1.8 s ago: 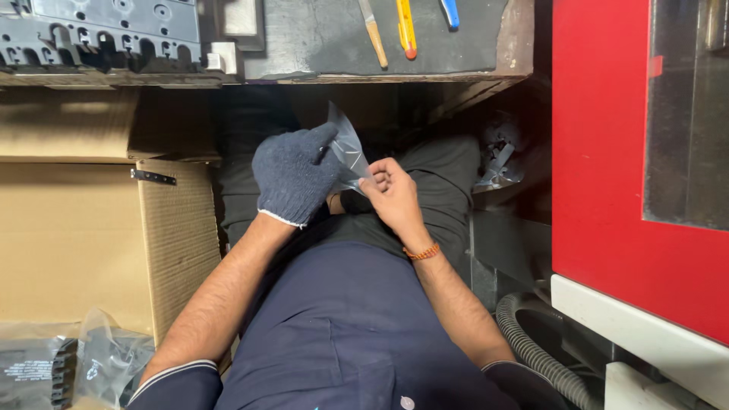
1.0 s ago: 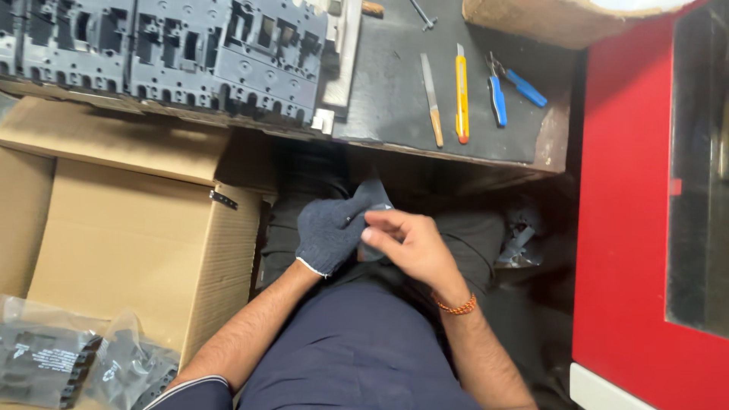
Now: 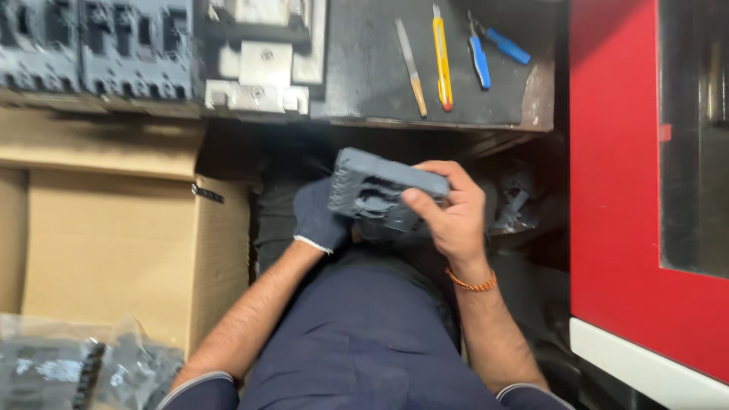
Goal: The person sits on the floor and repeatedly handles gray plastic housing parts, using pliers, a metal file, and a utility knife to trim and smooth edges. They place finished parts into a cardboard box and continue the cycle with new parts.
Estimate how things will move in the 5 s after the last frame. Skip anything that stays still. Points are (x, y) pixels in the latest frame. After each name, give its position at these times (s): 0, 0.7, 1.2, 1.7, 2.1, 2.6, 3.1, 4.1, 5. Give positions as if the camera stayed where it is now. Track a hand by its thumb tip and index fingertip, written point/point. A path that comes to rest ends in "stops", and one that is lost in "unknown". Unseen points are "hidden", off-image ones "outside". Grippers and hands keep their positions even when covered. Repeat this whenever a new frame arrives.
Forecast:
clear plastic bag: hidden (371, 169) (384, 185) (391, 186) (168, 261) (119, 304) (131, 316) stops
gray plastic housing: (387, 191) (408, 228) (409, 227) (397, 226) (167, 276) (156, 323) (131, 314) stops
left hand: (361, 195)/(358, 187) (383, 190)/(370, 193) (393, 202)/(387, 189) (389, 202)/(387, 184) (108, 274)/(102, 251) (142, 330)/(142, 326) (361, 211)/(359, 204) (367, 209)/(367, 200) (364, 215)/(363, 193)
right hand: (404, 192)/(413, 168) (415, 230)/(429, 199) (413, 231)/(421, 198) (409, 226)/(429, 190) (385, 214)/(388, 201) (355, 221)/(356, 211) (400, 177)/(404, 175) (409, 160)/(418, 155) (376, 207)/(382, 192)

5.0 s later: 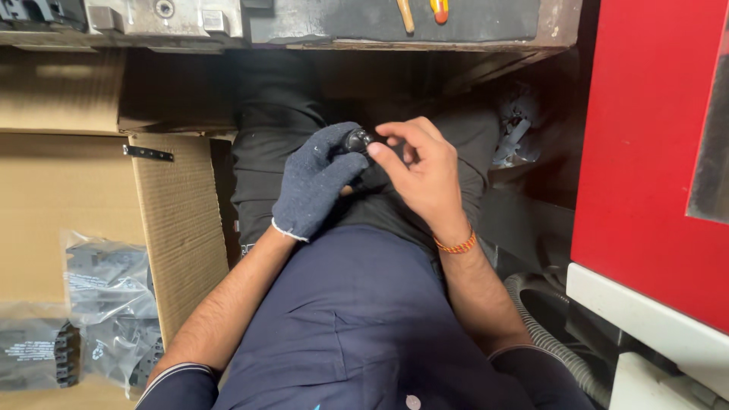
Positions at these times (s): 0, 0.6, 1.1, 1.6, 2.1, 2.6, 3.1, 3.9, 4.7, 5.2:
black earbud case: (358, 142) (353, 140) (352, 145) (352, 152) (352, 168) (356, 175) (353, 181) (358, 161) stops
small black earbud: hidden (403, 138) (471, 337) (427, 243) (395, 174) (392, 164) (377, 160) (361, 152) stops
left hand: (359, 159)/(357, 130) (351, 156)/(351, 127) (341, 159)/(351, 128) (343, 168)/(349, 130) (341, 188)/(352, 138) (336, 189)/(365, 152) (335, 188)/(368, 161) (350, 180)/(365, 149) (358, 179)/(367, 149) (351, 173)/(365, 142)
right hand: (374, 149)/(381, 131) (412, 142)/(404, 131) (479, 318)/(478, 317) (515, 365)/(525, 355) (396, 183)/(410, 162) (391, 173)/(403, 155) (375, 169)/(386, 147) (362, 159)/(370, 140) (367, 158)/(374, 143) (397, 161)/(410, 153)

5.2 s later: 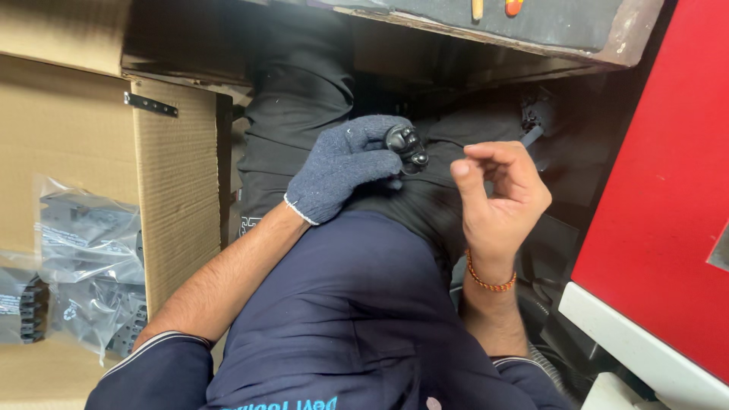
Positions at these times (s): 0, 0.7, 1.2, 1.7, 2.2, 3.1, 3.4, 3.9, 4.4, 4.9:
black earbud case: (407, 148) (427, 123) hidden hidden hidden hidden hidden hidden hidden hidden
left hand: (393, 160)/(408, 128) (392, 128)/(393, 108) (370, 119)/(343, 66) (381, 121)/(361, 73) (382, 121)/(357, 72) (429, 65)/(422, 46) (478, 12)/outside outside outside unknown
right hand: (448, 156)/(464, 149) (412, 135)/(439, 113) (432, 52)/(453, 50) (423, 55)/(440, 53) (426, 52)/(439, 51) (414, 61)/(399, 54) (401, 81)/(388, 37) (426, 91)/(415, 73) outside unknown

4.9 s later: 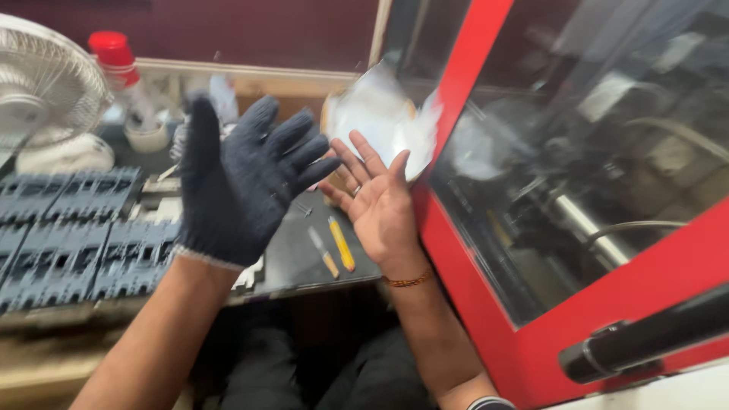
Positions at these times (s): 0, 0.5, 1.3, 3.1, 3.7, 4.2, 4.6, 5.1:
gray plastic housing: (100, 194) (347, 398) (301, 386) (342, 287) (350, 260) (347, 266) (339, 267) (333, 266)
blue-handled cutting pliers: (409, 234) (409, 234) (409, 234) (369, 314) (366, 251) (389, 276) (372, 352) (369, 352)
left hand: (222, 132)/(285, 117) (300, 361)/(322, 360) (295, 377)/(298, 364) (350, 267)/(356, 264) (366, 267)/(353, 267) (356, 250)/(344, 253) (345, 272)/(331, 266) (347, 278)/(338, 268)
right hand: (402, 165)/(349, 147) (390, 360)/(370, 382) (365, 285)/(369, 277) (351, 375)/(367, 343) (359, 324)/(366, 288) (352, 341)/(371, 304) (342, 394)/(356, 374) (341, 390)/(354, 374)

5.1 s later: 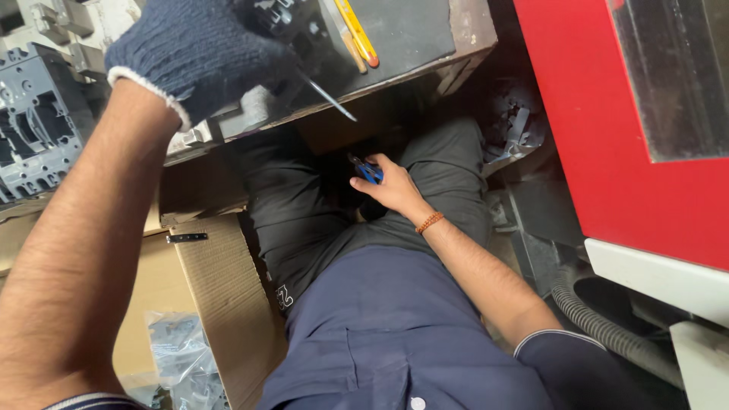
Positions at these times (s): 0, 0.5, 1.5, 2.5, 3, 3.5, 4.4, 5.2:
gray plastic housing: (279, 28) (299, 30) (310, 21) (291, 195) (304, 189) (303, 188) (314, 58) (312, 62)
blue-handled cutting pliers: (367, 170) (358, 128) (393, 124) (413, 72) hidden hidden (401, 0) (401, 0)
metal file with wooden handle: (347, 40) (347, 40) (347, 40) (347, 40) (334, 4) (345, 71) (359, 156) (345, 139)
left hand: (304, 54)/(285, 33) (325, 31)/(340, 14) (338, 12)/(307, 10) (264, 177)/(276, 164) (270, 183)/(280, 174) (269, 180)/(279, 174) (339, 18)/(333, 16) (336, 29)/(335, 18)
right hand: (354, 182)/(369, 159) (343, 154)/(363, 101) (384, 141)/(388, 109) (398, 88)/(415, 36) (347, 21)/(354, 6) unknown

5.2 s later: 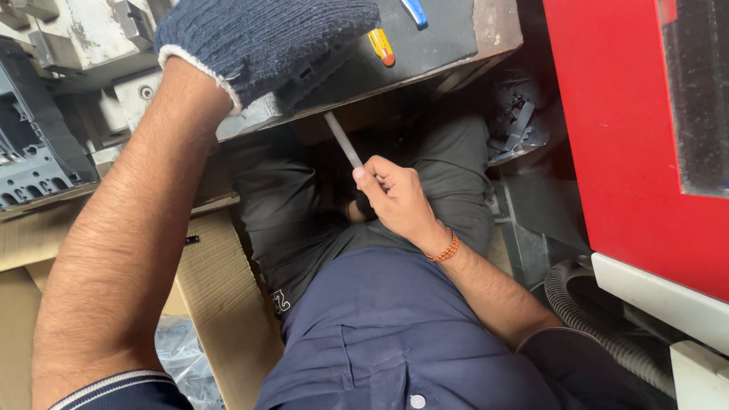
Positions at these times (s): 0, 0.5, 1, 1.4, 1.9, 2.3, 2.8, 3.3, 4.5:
gray plastic housing: (313, 68) (317, 46) (327, 10) (335, 2) (326, 8) (312, 54) (304, 48) (316, 39) (336, 20)
metal file with wooden handle: (347, 148) (338, 122) (334, 114) (330, 102) (325, 105) (346, 185) (350, 172) (366, 160) hidden
left hand: (341, 33)/(339, 20) (365, 31)/(347, 35) (376, 29)/(333, 9) (383, 32)/(341, 8) (361, 47)/(331, 41) (349, 35)/(317, 40) (319, 71)/(282, 42) (308, 63)/(303, 38) (371, 55)/(317, 48)
right hand: (358, 170)/(367, 190) (349, 143)/(362, 164) (342, 124)/(356, 155) (339, 113)/(355, 150) (336, 119)/(353, 149) (357, 197)/(368, 214) (359, 182)/(368, 200) (372, 175)/(378, 189) (350, 93)/(360, 124)

